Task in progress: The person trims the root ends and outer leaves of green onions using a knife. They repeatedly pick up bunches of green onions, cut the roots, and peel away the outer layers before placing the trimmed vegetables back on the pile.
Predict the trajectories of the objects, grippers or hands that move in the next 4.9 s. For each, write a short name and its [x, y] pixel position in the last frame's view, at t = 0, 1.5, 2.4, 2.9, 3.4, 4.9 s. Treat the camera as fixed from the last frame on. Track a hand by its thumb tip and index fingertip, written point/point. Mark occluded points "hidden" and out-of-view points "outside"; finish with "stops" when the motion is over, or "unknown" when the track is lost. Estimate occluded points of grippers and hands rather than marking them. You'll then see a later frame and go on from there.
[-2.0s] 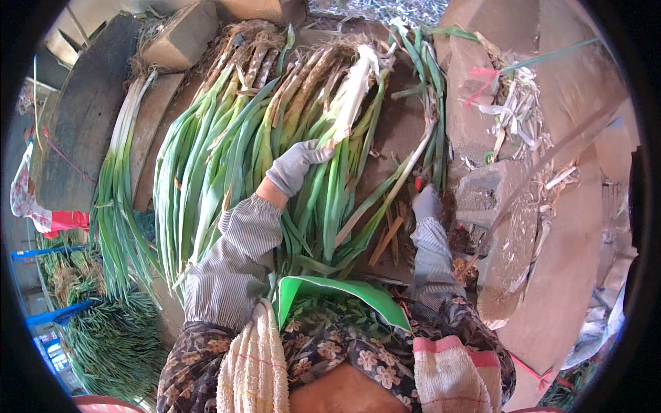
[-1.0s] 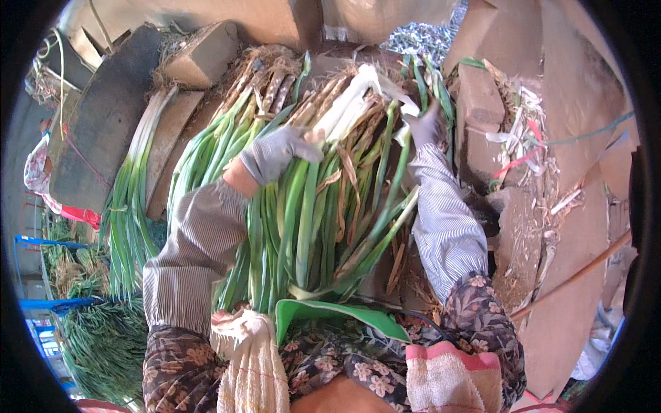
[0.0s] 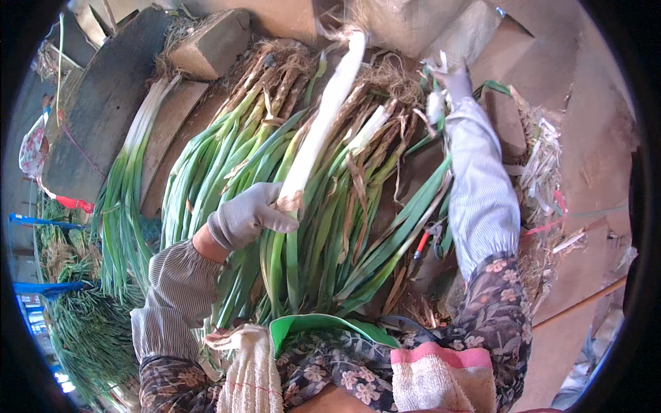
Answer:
bunch of green onions: [287, 204] [309, 186] [364, 194] [393, 212] [324, 243] [217, 289]
left hand: [297, 232]/[298, 218] [326, 200]/[326, 195] [372, 201]/[376, 200] [410, 226]/[405, 223] [351, 284]/[342, 275] [223, 323]/[229, 313]
right hand: [437, 74]/[459, 58] [456, 61]/[462, 65] [411, 230]/[429, 222] [444, 166]/[441, 162] [499, 71]/[484, 65] [356, 130]/[362, 131]

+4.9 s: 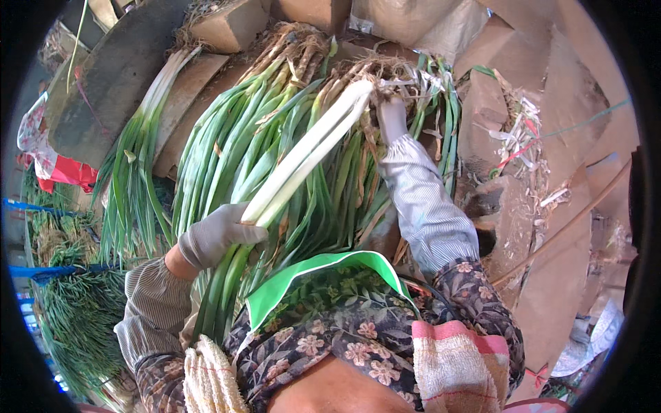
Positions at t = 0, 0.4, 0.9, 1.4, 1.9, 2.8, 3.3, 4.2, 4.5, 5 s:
red-handled knife: [430, 199] [430, 199] [430, 199] [430, 199] [430, 199] [421, 247] [400, 208] [404, 171] [431, 133] [420, 178]
bunch of green onions: [253, 219] [248, 220] [202, 217] [141, 102] [148, 113] stops
green onion: hidden hidden hidden hidden hidden [389, 149] [384, 154] [388, 164] [400, 161] [399, 161]
left hand: [272, 233]/[272, 232] [257, 229]/[256, 227] [185, 239]/[177, 224] [135, 84]/[126, 76] [372, 192]/[374, 179] [420, 205]/[427, 183] [383, 185]/[382, 170] [379, 196]/[385, 180] [379, 197]/[382, 177] [392, 182]/[389, 178]
right hand: [379, 92]/[381, 96] [387, 80]/[409, 66] [447, 111]/[452, 96] [416, 199]/[430, 190] [422, 216]/[431, 215] [409, 261]/[424, 246] [398, 227]/[407, 206] [401, 186]/[412, 167] [422, 141]/[433, 131] [414, 196]/[427, 176]

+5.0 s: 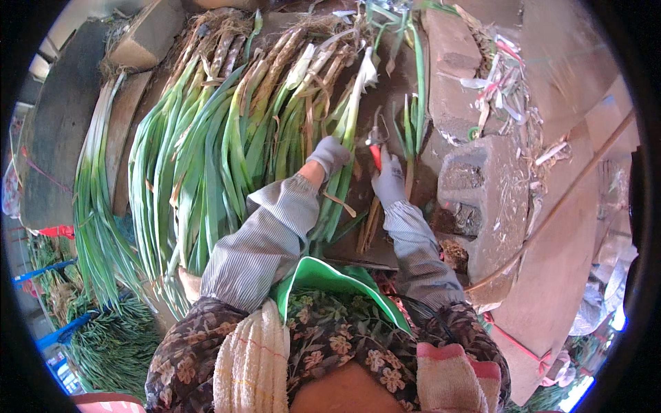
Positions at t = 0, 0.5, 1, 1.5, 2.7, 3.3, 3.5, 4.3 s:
red-handled knife: [375, 150] [361, 138] [391, 111] [323, 148] [269, 162] [267, 94] [283, 63] [344, 126]
green onion: [347, 134] [342, 147] [345, 170] [332, 126] stops
green onion: hidden hidden hidden [283, 116] [246, 122] [246, 117] [256, 113] [341, 170]
left hand: [346, 158]/[343, 153] [335, 173]/[340, 154] [335, 195]/[333, 176] [299, 136]/[287, 119] [249, 141]/[235, 131] [249, 149]/[237, 127] [256, 143]/[245, 125] [291, 143]/[277, 126]
right hand: [375, 170]/[385, 144] [361, 154]/[369, 128] [378, 122]/[390, 108] [325, 165]/[335, 140] [280, 182]/[271, 153] [266, 106]/[271, 85] [271, 79]/[282, 68] [338, 138]/[345, 121]

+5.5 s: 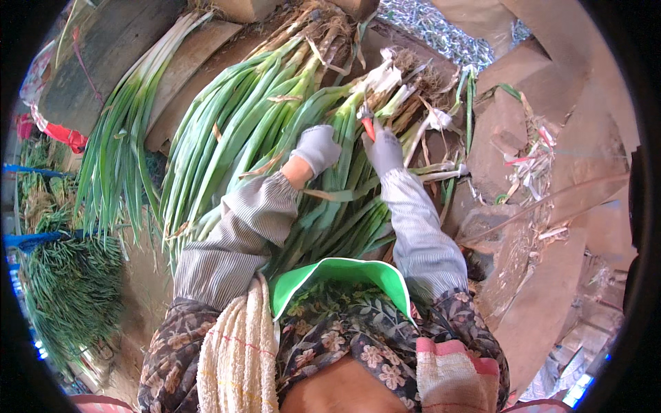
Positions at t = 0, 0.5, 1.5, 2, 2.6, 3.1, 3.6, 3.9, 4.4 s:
red-handled knife: [368, 124] [378, 111] [381, 151] [378, 105] [414, 147] [426, 217] stops
green onion: [406, 160] [406, 160] [406, 160] [406, 160] hidden hidden [388, 183] [400, 175] [398, 162]
green onion: [393, 192] [393, 192] [393, 192] [393, 192] [393, 192] [393, 192] [397, 181] [412, 175] [406, 161]
green onion: [346, 112] [343, 113] [345, 123] [345, 125] [319, 139] [388, 171] [392, 175] [395, 166] [390, 153]
left hand: [338, 146]/[330, 138] [343, 137]/[333, 115] [341, 143]/[338, 122] [338, 148]/[334, 131] [317, 158]/[313, 144] [372, 179]/[381, 184] [397, 186]/[400, 181] [400, 177]/[406, 167] [385, 185]/[407, 160]
right hand: [365, 135]/[377, 118] [377, 121]/[383, 112] [382, 161]/[392, 144] [380, 113]/[391, 104] [407, 155]/[414, 151] [427, 215]/[437, 214] [394, 186]/[392, 180] [403, 177]/[403, 170] [448, 131]/[441, 125]

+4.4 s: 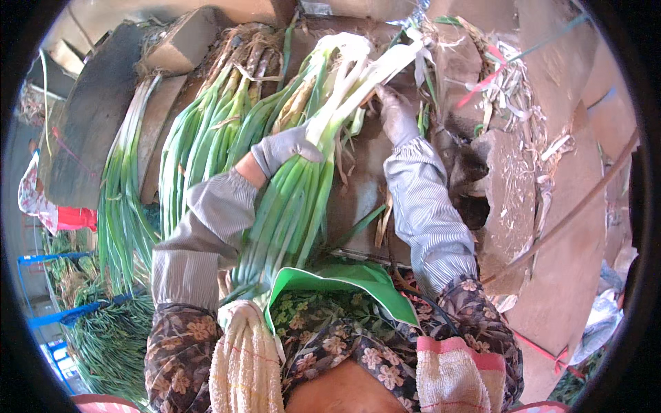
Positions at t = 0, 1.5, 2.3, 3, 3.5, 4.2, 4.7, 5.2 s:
green onion: [328, 134] [212, 266] [224, 259] [243, 241] [223, 239] [224, 253] [228, 256] [239, 254]
green onion: [325, 129] [244, 244] [255, 260] [287, 217] [277, 188] [267, 194] [275, 191] [277, 192]
green onion: [314, 129] [237, 241] [241, 262] [282, 209] [271, 178] [260, 186] [271, 179] [277, 174]
left hand: [325, 161]/[346, 129] [249, 281]/[259, 225] [250, 288]/[260, 245] [293, 229]/[296, 204] [287, 194]/[290, 181] [270, 203]/[279, 185] [275, 191]/[282, 181] [278, 179]/[290, 167]
right hand: [381, 85]/[376, 84] [341, 98]/[355, 68] [359, 107]/[362, 95] [388, 98]/[387, 92] [326, 135]/[323, 142] [291, 182]/[290, 177] [286, 191]/[285, 189] [287, 184]/[297, 188]

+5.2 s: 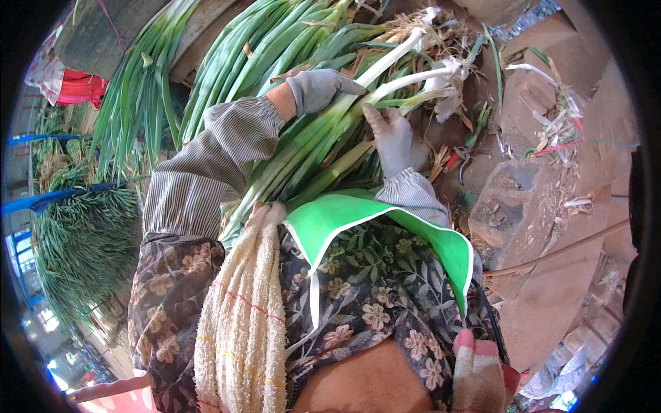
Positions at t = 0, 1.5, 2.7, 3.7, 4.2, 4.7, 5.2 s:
green onion: [356, 153] [358, 155] [353, 161] [337, 161] [390, 126] [362, 114] [376, 84]
green onion: [353, 112] [382, 121] [347, 121] [368, 82] [382, 118] [353, 102] [363, 61]
green onion: [348, 96] [377, 109] [338, 111] [359, 72] [377, 110] [344, 93] [353, 53]
left hand: [348, 101]/[363, 95] [380, 118]/[378, 114] [366, 123]/[367, 123] [382, 84]/[384, 82] [396, 134]/[410, 120] [366, 106]/[380, 84] [385, 36]/[390, 32]
right hand: [363, 109]/[367, 118] [455, 119]/[439, 118] [467, 86]/[468, 82] [454, 59]/[456, 54] [498, 72]/[488, 68] [420, 37]/[405, 44] outside

